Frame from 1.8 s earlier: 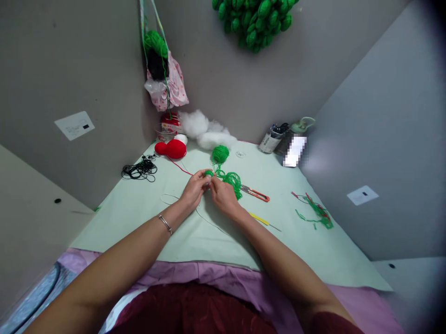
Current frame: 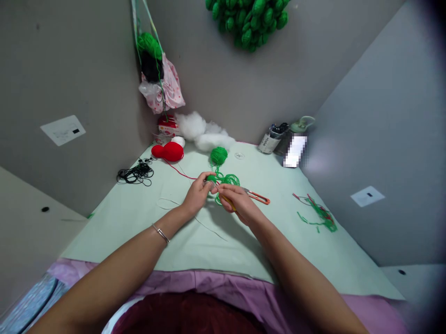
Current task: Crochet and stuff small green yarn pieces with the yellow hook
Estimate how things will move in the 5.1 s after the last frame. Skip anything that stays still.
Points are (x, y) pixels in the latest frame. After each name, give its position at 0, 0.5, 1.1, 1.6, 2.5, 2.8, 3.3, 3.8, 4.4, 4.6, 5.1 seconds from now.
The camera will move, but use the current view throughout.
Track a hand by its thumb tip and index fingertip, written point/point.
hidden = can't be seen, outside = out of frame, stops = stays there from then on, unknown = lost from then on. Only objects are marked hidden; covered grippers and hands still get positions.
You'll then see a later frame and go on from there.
small green crocheted piece: (210, 180) (211, 181) (210, 179) (208, 175) (215, 180) (216, 183) (220, 184) (218, 183) (212, 178) (211, 178) (215, 185)
yellow crochet hook: (229, 203) (232, 202) (225, 204) (235, 202) (255, 208) stops
left hand: (214, 185)/(216, 176) (215, 184)/(217, 178) (212, 182)/(215, 177) (208, 173)/(214, 174) (217, 183)/(220, 178) (218, 185)/(224, 180) (223, 185)/(227, 182) (221, 187)/(224, 182) (211, 175)/(210, 173) (213, 177)/(212, 174) (219, 185)/(216, 184)
right hand: (218, 189)/(214, 193) (221, 187)/(214, 193) (214, 192)/(207, 199) (230, 205)/(225, 200) (217, 185)/(221, 189) (217, 187)/(223, 192) (219, 186)/(227, 192) (220, 188)/(225, 191) (217, 187)/(216, 190) (216, 188)/(223, 195) (216, 191)/(222, 196)

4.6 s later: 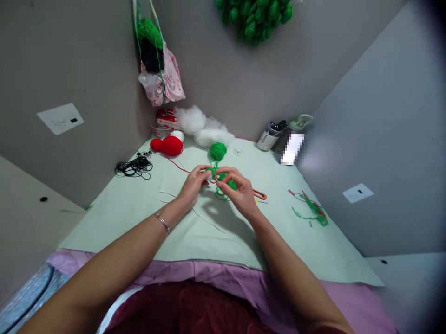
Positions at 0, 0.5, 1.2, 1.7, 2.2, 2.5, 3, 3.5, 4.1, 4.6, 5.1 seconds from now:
small green crocheted piece: (212, 173) (215, 179) (213, 177) (209, 175) (215, 178) (216, 179) (217, 183) (218, 181) (217, 178) (214, 177) (210, 176)
yellow crochet hook: (256, 201) (256, 201) (256, 201) (256, 201) (256, 201) (256, 201) (256, 201) (256, 201) (256, 201) (249, 200) (246, 200)
left hand: (213, 172)/(212, 169) (219, 179)/(216, 178) (218, 179)/(216, 176) (211, 169)/(207, 167) (222, 179)/(217, 175) (220, 182)/(219, 177) (223, 176)/(222, 181) (224, 182)/(222, 178) (222, 183)/(226, 175) (220, 179)/(222, 175) (215, 172)/(216, 174)
right hand: (217, 181)/(223, 189) (216, 185)/(222, 190) (212, 187)/(212, 191) (214, 186)/(210, 189) (219, 184)/(218, 178) (220, 186)/(216, 175) (220, 182)/(218, 181) (219, 183)/(214, 176) (222, 182)/(218, 184) (227, 183)/(221, 176) (258, 203)/(253, 203)

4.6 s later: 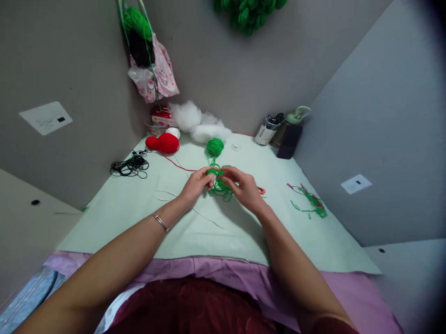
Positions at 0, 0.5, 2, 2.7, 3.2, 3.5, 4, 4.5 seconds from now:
small green crocheted piece: (212, 173) (208, 173) (210, 174) (210, 174) (212, 175) (211, 176) (208, 168) (208, 164)
yellow crochet hook: (247, 195) (244, 195) (231, 193) (228, 195) (231, 193) (219, 190) (235, 206) (229, 202)
left hand: (217, 176)/(219, 171) (213, 169)/(214, 170) (212, 175)/(215, 172) (213, 176)/(215, 172) (215, 177)/(217, 174) (212, 176)/(218, 177) (207, 169)/(213, 166) (209, 165)/(215, 163)
right hand: (225, 179)/(218, 172) (256, 198)/(252, 198) (219, 181)/(212, 185) (219, 182)/(215, 187) (221, 180)/(220, 186) (215, 187)/(216, 194) (214, 195)/(209, 204) (222, 189)/(217, 186)

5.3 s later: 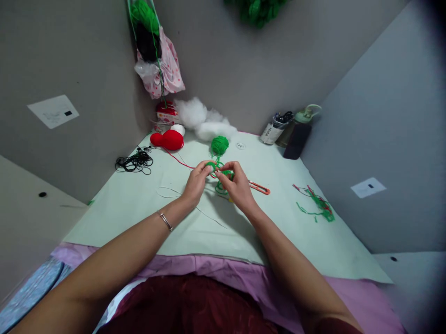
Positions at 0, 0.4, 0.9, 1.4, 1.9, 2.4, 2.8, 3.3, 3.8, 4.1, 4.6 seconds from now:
small green crocheted piece: (212, 167) (215, 170) (218, 171) (215, 172) (212, 170) (213, 167) (217, 171) stops
left hand: (213, 168)/(217, 166) (216, 171)/(221, 169) (220, 172)/(223, 168) (220, 174)/(220, 170) (215, 169)/(217, 167) (215, 168)/(214, 165) (221, 174)/(220, 169) stops
right hand: (215, 171)/(221, 173) (214, 171)/(217, 185) (218, 172)/(222, 185) (218, 176)/(217, 185) (213, 178)/(213, 186) (224, 168)/(226, 171) (218, 172)/(224, 181) (218, 176)/(222, 182) (219, 173)/(224, 181) (220, 175)/(225, 181) (217, 177)/(223, 182)

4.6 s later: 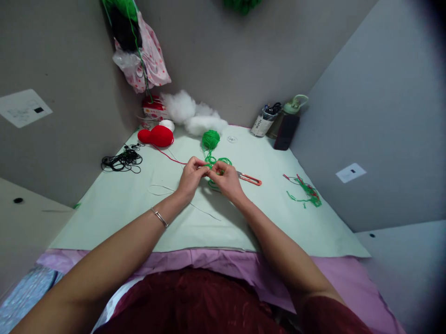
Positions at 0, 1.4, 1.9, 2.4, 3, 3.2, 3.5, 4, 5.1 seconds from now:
small green crocheted piece: (209, 167) (211, 169) (206, 169) (189, 157) (187, 158) (186, 158) (187, 159) (212, 170) (225, 195)
yellow crochet hook: (226, 193) (226, 193) (226, 193) (226, 193) (226, 193) (226, 193) (226, 193) (243, 196) (278, 186)
loose green yarn bundle: (219, 173) (219, 173) (219, 173) (219, 173) (214, 194) (214, 194) (232, 190) stops
left hand: (210, 168)/(205, 166) (216, 169)/(206, 168) (209, 170)/(207, 164) (191, 155)/(194, 152) (190, 147)/(192, 147) (189, 146)/(191, 148) (193, 159)/(192, 157) (214, 167)/(219, 165) (227, 188)/(232, 191)
right hand: (209, 171)/(216, 176) (214, 169)/(216, 178) (209, 176)/(210, 179) (224, 177)/(214, 178) (318, 236)/(299, 246) (293, 234)/(274, 235) (262, 171)/(259, 178) (250, 199)/(244, 199) (260, 187)/(258, 185)

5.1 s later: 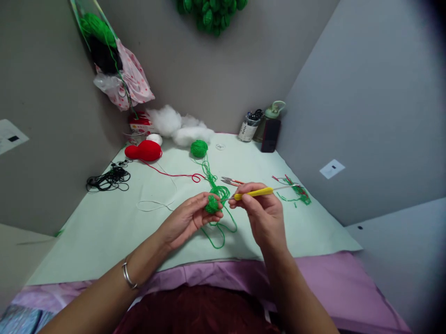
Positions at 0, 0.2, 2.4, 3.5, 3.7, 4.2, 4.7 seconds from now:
small green crocheted piece: (212, 205) (212, 208) (226, 199) (216, 205) (220, 201) (213, 203) (212, 208)
yellow crochet hook: (255, 193) (253, 192) (250, 200) (229, 205) (232, 203) (223, 207) (232, 206)
left hand: (212, 198)/(219, 200) (213, 199)/(220, 203) (213, 205)/(216, 207) (184, 192)/(181, 185) (205, 202)/(201, 199) (214, 211)/(198, 178) (214, 214)/(196, 175)
right hand: (243, 194)/(241, 193) (239, 194)/(237, 193) (232, 198)/(229, 190) (221, 203)/(223, 199) (224, 199)/(227, 196) (216, 202)/(218, 198) (230, 200)/(224, 195)

